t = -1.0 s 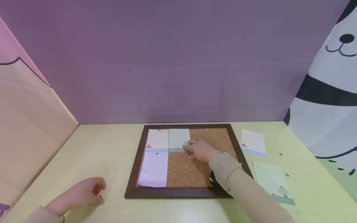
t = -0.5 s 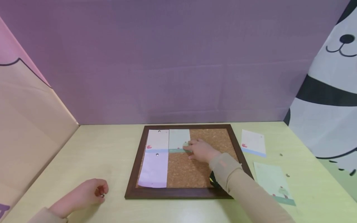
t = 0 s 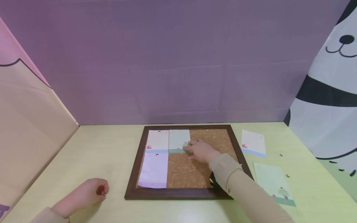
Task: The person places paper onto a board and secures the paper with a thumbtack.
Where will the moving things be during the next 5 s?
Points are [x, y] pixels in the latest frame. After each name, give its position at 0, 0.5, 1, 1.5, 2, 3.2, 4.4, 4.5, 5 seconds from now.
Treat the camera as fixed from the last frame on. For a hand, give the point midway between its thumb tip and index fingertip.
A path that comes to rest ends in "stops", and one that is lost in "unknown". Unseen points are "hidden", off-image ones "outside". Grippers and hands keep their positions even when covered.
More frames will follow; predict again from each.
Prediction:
left hand: [107, 196] [108, 195] [107, 192] [109, 198] [109, 195] [111, 184] [173, 137] [174, 135] [178, 132]

